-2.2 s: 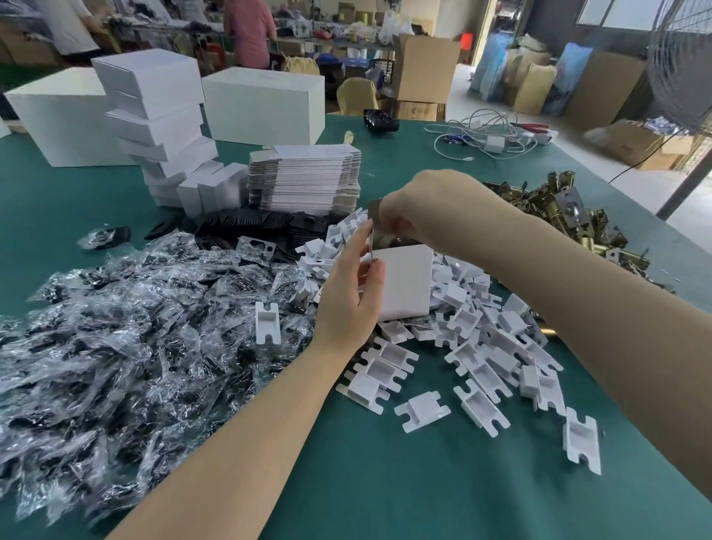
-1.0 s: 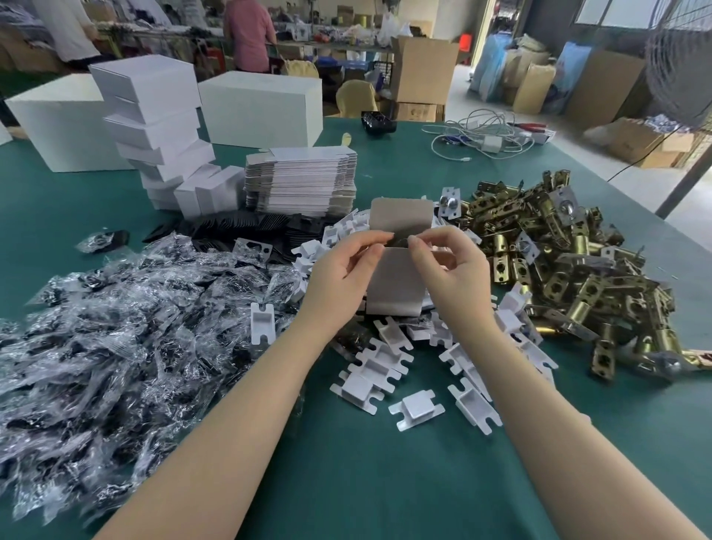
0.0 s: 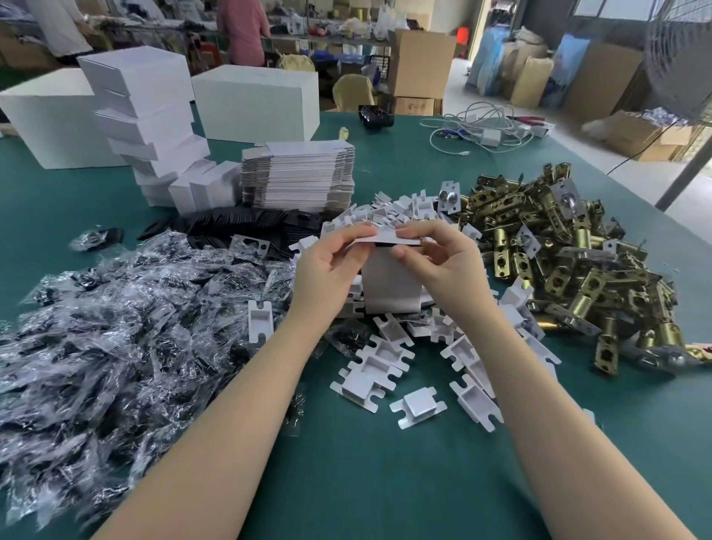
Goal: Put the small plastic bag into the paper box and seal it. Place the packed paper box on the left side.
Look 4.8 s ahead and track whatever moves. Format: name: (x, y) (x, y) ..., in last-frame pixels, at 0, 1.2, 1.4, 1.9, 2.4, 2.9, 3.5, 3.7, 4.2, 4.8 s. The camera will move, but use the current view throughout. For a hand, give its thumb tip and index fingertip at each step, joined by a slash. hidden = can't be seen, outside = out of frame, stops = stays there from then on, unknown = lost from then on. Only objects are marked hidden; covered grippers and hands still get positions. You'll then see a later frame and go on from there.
small white paper box: (390, 275) (391, 277) (390, 276) (253, 106) (112, 190) (128, 217) stops
white folding paper box: (305, 147) (305, 147) (305, 147) (305, 147) (305, 147) (305, 147) (318, 138) (316, 138) (314, 22) (413, 223)
left hand: (366, 242)/(375, 229) (376, 246)/(378, 235) (375, 246)/(378, 238) (235, 88)/(224, 75) (105, 203)/(98, 178) (194, 181)/(158, 191) (281, 155)/(278, 164) (269, 147)/(269, 159) (261, 54)/(258, 63) (403, 246)/(397, 228)
right hand: (393, 244)/(398, 235) (399, 242)/(395, 236) (402, 258)/(397, 240) (447, 253)/(445, 227) (440, 270)/(435, 247) (424, 279)/(418, 254) (418, 285)/(408, 265) (418, 283)/(409, 263) (423, 279)/(413, 260) (445, 258)/(462, 221)

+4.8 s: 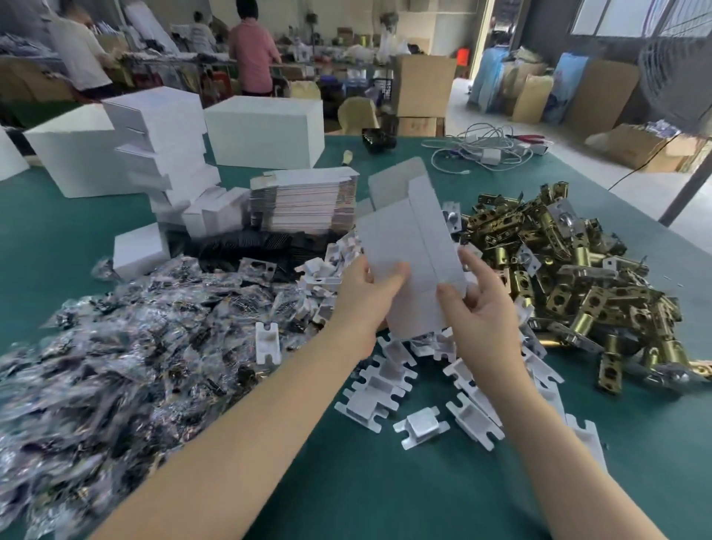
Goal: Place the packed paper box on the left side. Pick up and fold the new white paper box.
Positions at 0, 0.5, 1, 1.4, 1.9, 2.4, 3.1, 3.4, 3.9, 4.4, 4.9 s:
white folding paper box: (409, 251) (404, 271) (394, 270) (408, 273) (408, 250) (416, 260) (440, 250) (438, 261) (402, 267) (416, 265) (408, 281)
left hand: (403, 269)/(397, 251) (382, 269)/(389, 260) (379, 271)/(381, 258) (384, 233)/(414, 272) (401, 260)/(390, 250) (414, 295)/(390, 242) (409, 281)/(409, 233) (414, 295)/(413, 236) (396, 262)/(380, 241) (419, 284)/(409, 232) (393, 257)/(399, 248)
right hand: (444, 280)/(459, 245) (428, 296)/(443, 254) (420, 320)/(402, 298) (428, 297)/(427, 294) (446, 281)/(474, 254) (432, 295)/(433, 265) (451, 295)/(480, 248) (458, 297)/(466, 251) (427, 287)/(436, 253) (440, 252)/(431, 243) (431, 282)/(418, 255)

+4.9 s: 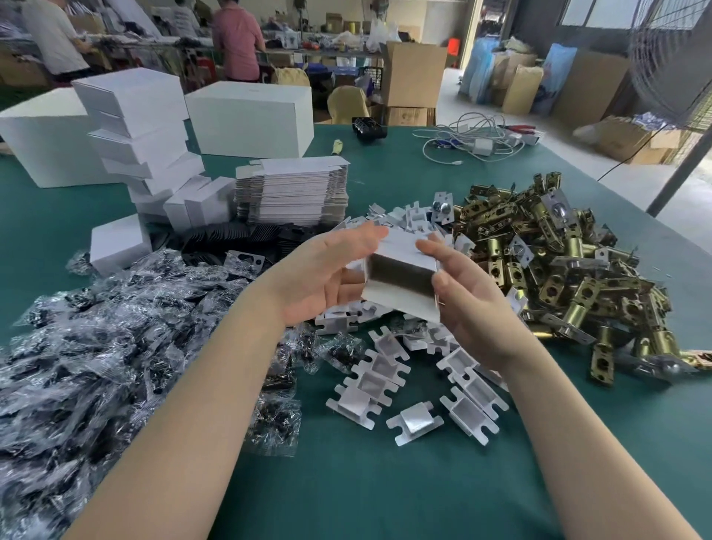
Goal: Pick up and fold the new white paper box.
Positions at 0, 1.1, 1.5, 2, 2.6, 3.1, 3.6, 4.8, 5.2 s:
white folding paper box: (402, 273) (394, 255) (390, 256) (399, 243) (401, 249) (403, 246) (402, 246) (391, 245) (387, 252)
left hand: (386, 248)/(391, 238) (382, 235)/(389, 228) (380, 246)/(389, 237) (392, 239)/(399, 229) (402, 266)/(399, 226) (397, 262)/(396, 213) (398, 254)/(402, 207) (394, 253)/(396, 200) (391, 256)/(387, 219)
right hand: (425, 274)/(411, 246) (409, 263)/(421, 243) (395, 271)/(391, 273) (413, 246)/(414, 217) (405, 264)/(411, 229) (415, 254)/(421, 215) (414, 248)/(415, 210) (405, 243)/(406, 202) (401, 254)/(389, 212)

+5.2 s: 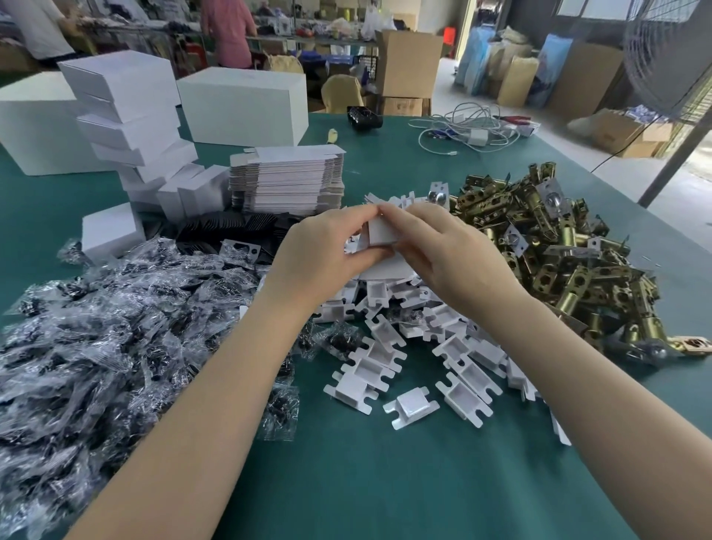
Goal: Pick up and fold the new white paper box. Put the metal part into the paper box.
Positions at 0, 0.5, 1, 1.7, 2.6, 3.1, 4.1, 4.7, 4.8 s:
white folding paper box: (384, 239) (391, 243) (380, 239) (380, 263) (432, 288) (396, 259) (384, 270) (377, 275) (377, 274)
brass metal latch: hidden hidden hidden hidden (534, 305) (539, 304) (446, 309) (438, 303) (454, 298)
left hand: (389, 244)/(384, 207) (393, 254)/(394, 216) (396, 253)/(388, 213) (375, 228)/(360, 195) (463, 312)/(439, 284) (414, 276)/(399, 245) (388, 261)/(385, 228) (381, 267)/(368, 248) (378, 268)/(367, 251)
right hand: (398, 242)/(387, 200) (410, 247)/(403, 213) (401, 258)/(383, 206) (420, 288)/(391, 261) (532, 316)/(526, 300) (545, 301)/(549, 300) (436, 286)/(449, 277) (428, 309)/(423, 292) (441, 298)/(439, 283)

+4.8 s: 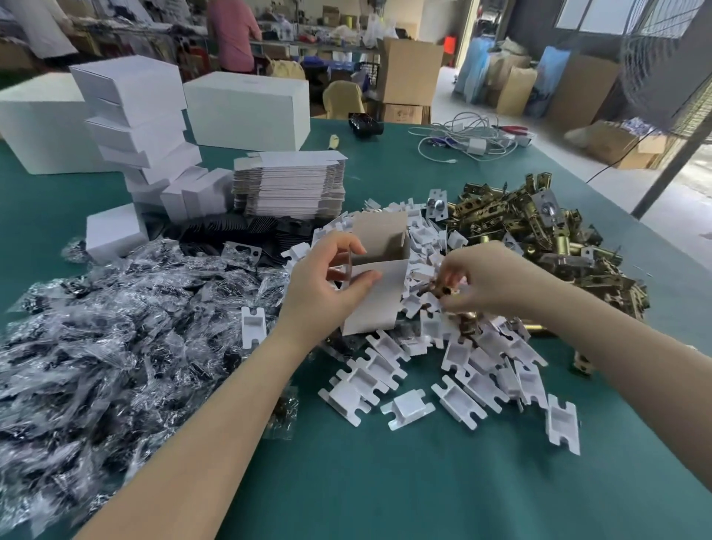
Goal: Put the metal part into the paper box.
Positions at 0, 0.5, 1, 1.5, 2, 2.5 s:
brass metal latch: (451, 303) (387, 209) (388, 230) hidden hidden hidden
white plastic part: hidden hidden hidden (416, 305) (443, 239) (389, 229)
left hand: (378, 272)/(367, 256) (382, 283)/(358, 245) (386, 285)/(351, 213) (380, 282)/(360, 260) (379, 284)/(357, 265) (375, 281)/(352, 267)
right hand: (438, 303)/(437, 288) (382, 194)/(401, 188) (382, 211)/(400, 212) (408, 309)/(416, 301) (455, 215)/(451, 195) (395, 215)/(384, 213)

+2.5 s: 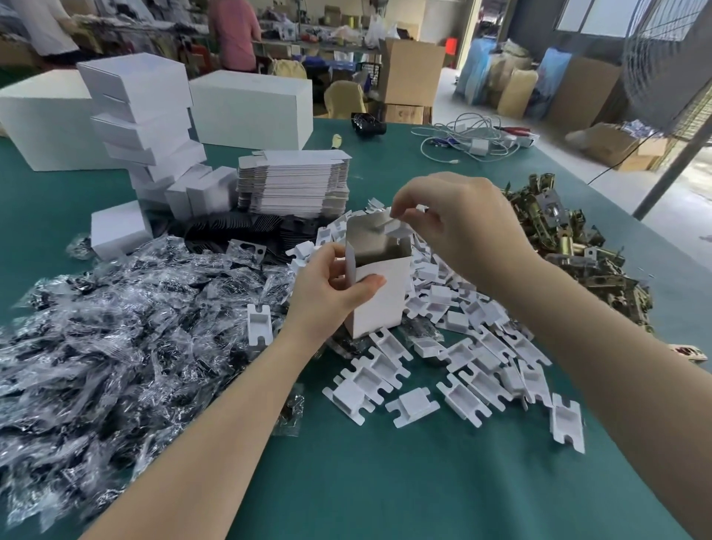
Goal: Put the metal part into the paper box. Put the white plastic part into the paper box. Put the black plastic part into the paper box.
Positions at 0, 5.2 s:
left hand: (381, 279)/(358, 265) (389, 283)/(376, 279)
right hand: (402, 213)/(392, 211) (357, 106)/(346, 114)

